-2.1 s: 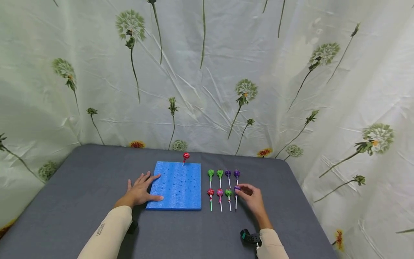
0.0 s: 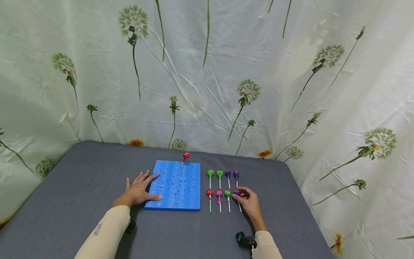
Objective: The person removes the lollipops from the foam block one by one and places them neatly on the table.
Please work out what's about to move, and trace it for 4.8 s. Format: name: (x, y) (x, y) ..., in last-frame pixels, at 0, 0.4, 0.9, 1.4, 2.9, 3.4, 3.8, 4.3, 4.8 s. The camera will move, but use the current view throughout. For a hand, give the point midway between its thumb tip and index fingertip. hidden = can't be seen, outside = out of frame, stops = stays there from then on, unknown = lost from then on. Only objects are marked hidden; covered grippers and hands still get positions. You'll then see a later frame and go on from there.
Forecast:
right hand: (233, 193) (234, 193) (233, 194) (234, 193) (193, 159) (183, 157) (183, 157) (183, 156) (189, 155)

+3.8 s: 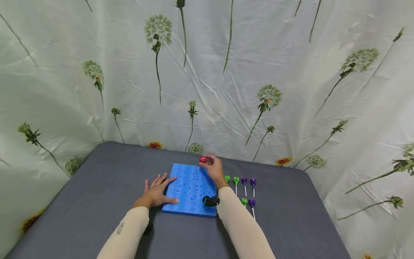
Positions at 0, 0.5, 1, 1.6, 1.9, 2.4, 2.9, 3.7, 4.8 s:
red lollipop with white stick: (202, 161) (203, 160) (208, 160) (216, 168) (222, 171) (234, 178) (246, 184) (262, 199) hidden
right hand: (199, 161) (199, 160) (205, 159) (213, 166) (219, 169) (231, 177) (244, 183) (261, 197) unknown

